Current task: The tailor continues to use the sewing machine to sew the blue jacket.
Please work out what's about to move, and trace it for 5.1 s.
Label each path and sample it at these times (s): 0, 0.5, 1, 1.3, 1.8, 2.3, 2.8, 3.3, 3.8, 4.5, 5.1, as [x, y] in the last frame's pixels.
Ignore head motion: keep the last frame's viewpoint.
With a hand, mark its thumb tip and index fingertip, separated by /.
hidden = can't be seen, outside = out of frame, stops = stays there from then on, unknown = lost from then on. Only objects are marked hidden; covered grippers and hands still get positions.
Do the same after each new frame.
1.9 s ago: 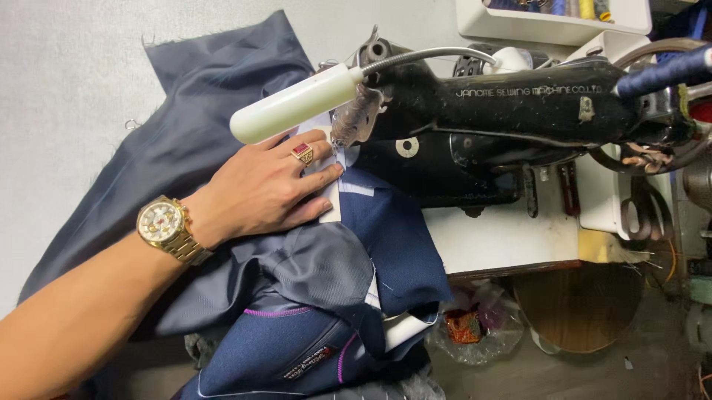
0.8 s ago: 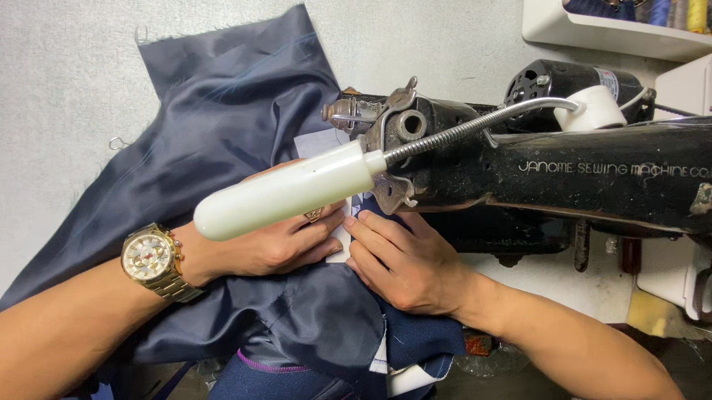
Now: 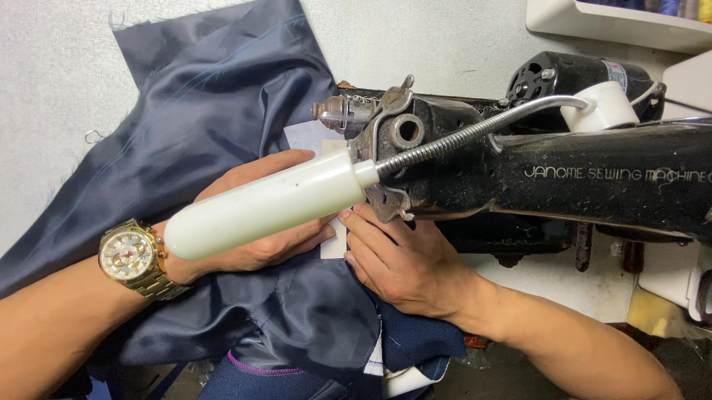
navy blue lined jacket: [256, 278] [257, 273] [262, 265] [257, 261] [256, 259] [256, 262] [259, 257] [254, 262] [261, 257] [253, 277] outside
white cardboard guide strip: [334, 211] [337, 218] [339, 217] [334, 215] [333, 216] [332, 214] [334, 210] [334, 211] [336, 204] [337, 211] outside
left hand: [315, 162]/[338, 192] [326, 226]/[332, 198] [328, 221]/[331, 188] [320, 212]/[321, 193] [318, 208]/[318, 186] [328, 227]/[335, 176] [328, 221]/[335, 177] [330, 221]/[338, 175] [292, 170]/[310, 167] [335, 260]/[332, 210] outside
right hand: [348, 259]/[349, 238] [353, 242]/[359, 232] [357, 237]/[364, 236] [433, 279]/[428, 257] [669, 267]/[600, 252] [699, 287]/[608, 270] [637, 255]/[569, 244] [680, 310]/[613, 240] [682, 286]/[594, 254] [486, 236]/[452, 226] outside/[437, 384]

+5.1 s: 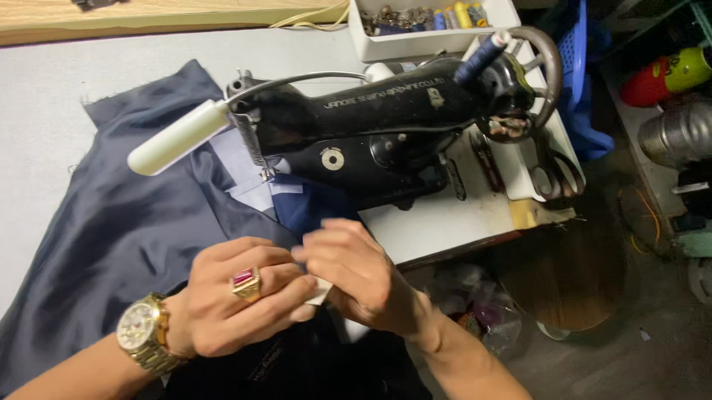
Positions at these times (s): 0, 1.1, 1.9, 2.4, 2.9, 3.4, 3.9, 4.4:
navy blue lined jacket: [206, 233] [140, 356] [94, 347] [142, 337] [183, 316] [199, 302] [200, 309] [146, 312]
white cardboard guide strip: [318, 291] [449, 188] stops
red-handled thread snips: [485, 161] [424, 251] [206, 297] [212, 292] [199, 282] [213, 277] [197, 279] [255, 290]
left hand: [305, 308]/[309, 290] [272, 388]/[241, 330] [194, 319]/[188, 295] [198, 313]/[196, 298] [193, 307]/[183, 274] [180, 305]/[194, 277] [195, 300]/[189, 274] [240, 330]/[214, 294]
right hand: [310, 292]/[321, 252] [437, 293]/[437, 279] [243, 278]/[237, 274] [261, 269]/[261, 266] [256, 306]/[250, 309] [247, 305]/[246, 321] [247, 313]/[242, 308] [322, 315]/[310, 297]

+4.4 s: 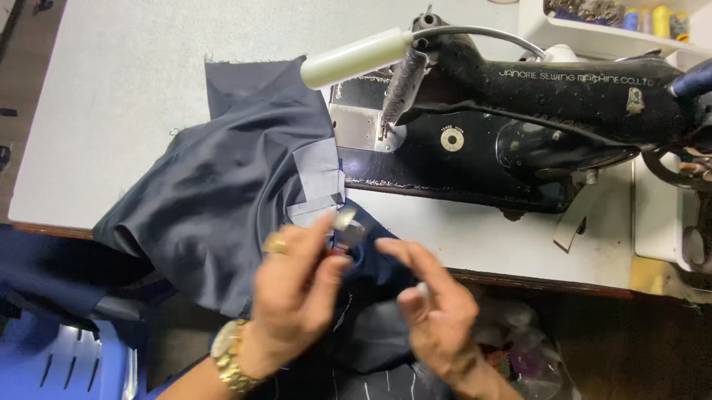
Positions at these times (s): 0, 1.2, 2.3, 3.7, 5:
navy blue lined jacket: [267, 211] [303, 226] [74, 327] outside [165, 121]
red-handled thread snips: [344, 234] [589, 213] stops
left hand: [338, 264]/[327, 220] [176, 281]/[196, 267] outside/[116, 358] outside [128, 135]/[107, 106]
right hand: [416, 285]/[401, 262] [446, 252]/[478, 225] [219, 344]/[247, 234] [306, 216]/[309, 171] [268, 165]/[268, 160]

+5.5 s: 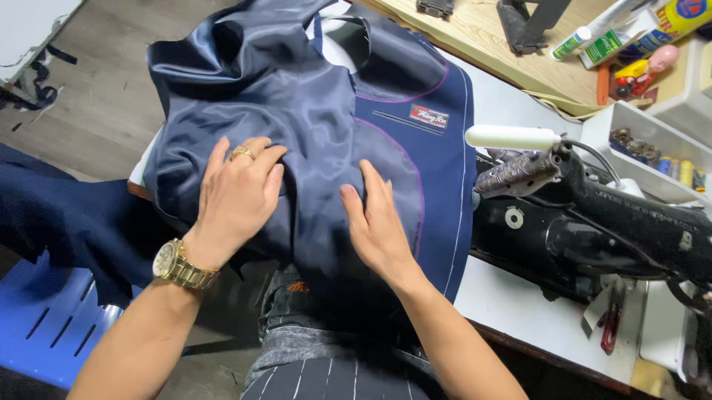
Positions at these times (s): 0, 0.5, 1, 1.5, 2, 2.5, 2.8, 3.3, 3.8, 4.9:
navy blue lined jacket: [317, 156] [323, 139] [315, 123] [315, 122] [328, 135] [325, 135] [326, 133] [327, 142] [320, 134] [330, 128]
left hand: [282, 170]/[282, 151] [269, 110]/[279, 91] [274, 163]/[286, 137] [244, 152]/[250, 127] [273, 147]/[281, 114] [283, 138]/[281, 98] [268, 123]/[274, 93] [250, 105]/[241, 72] [280, 138]/[283, 109] [254, 23]/outside
right hand: [353, 196]/[369, 170] [346, 127]/[354, 98] [282, 214]/[286, 190] [292, 175]/[299, 145] [273, 211]/[278, 196] [285, 191]/[294, 169] [298, 178]/[309, 161] [309, 177]/[317, 163] [286, 179]/[288, 160] [321, 156]/[319, 149]

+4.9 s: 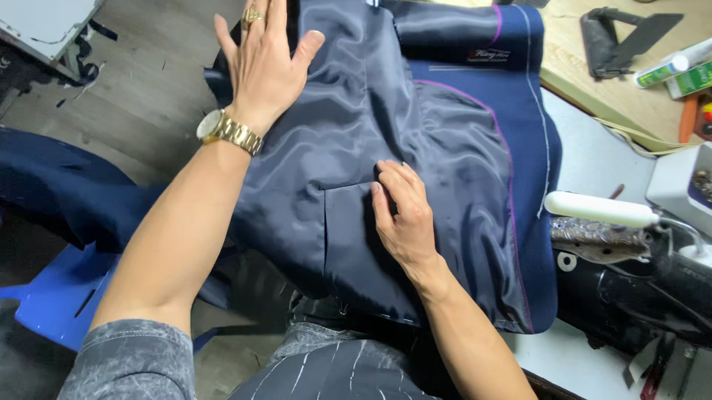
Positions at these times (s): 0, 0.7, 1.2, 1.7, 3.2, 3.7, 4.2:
navy blue lined jacket: [389, 161] [393, 172] [387, 174] [404, 179] [389, 188] [328, 215] outside
left hand: [318, 44]/outside [338, 80]/[312, 83] [323, 121]/[307, 121] [357, 224]/[346, 221] [334, 204]/[309, 193] [225, 211]/[216, 207] unknown
right hand: [378, 191]/[376, 184] [392, 187]/[386, 177] [388, 190]/[384, 181] [421, 185]/[420, 176] [350, 225]/[347, 225] [269, 177]/[285, 193] outside

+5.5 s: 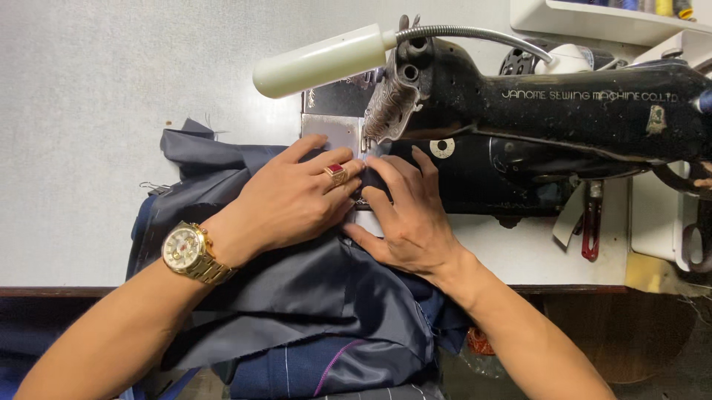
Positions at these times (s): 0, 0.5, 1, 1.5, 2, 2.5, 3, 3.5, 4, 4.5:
navy blue lined jacket: [295, 267] [306, 262] [281, 265] [263, 257] [272, 237] [262, 203] [273, 207] [272, 208] [267, 202] [267, 202]
left hand: [355, 198]/[357, 185] [337, 159]/[330, 143] [326, 236]/[324, 222] [212, 227]/[220, 213] [139, 168]/[166, 135] [343, 194]/[350, 179] [341, 181]/[344, 167] [339, 179]/[339, 169] [334, 176]/[325, 177] [332, 173]/[323, 178]
right hand: [342, 221]/[366, 196] [347, 222]/[364, 193] [344, 254]/[355, 247] [348, 259]/[340, 252] [356, 229]/[351, 226] [363, 215]/[357, 205] [367, 205]/[366, 203] [361, 202]/[365, 199] stops

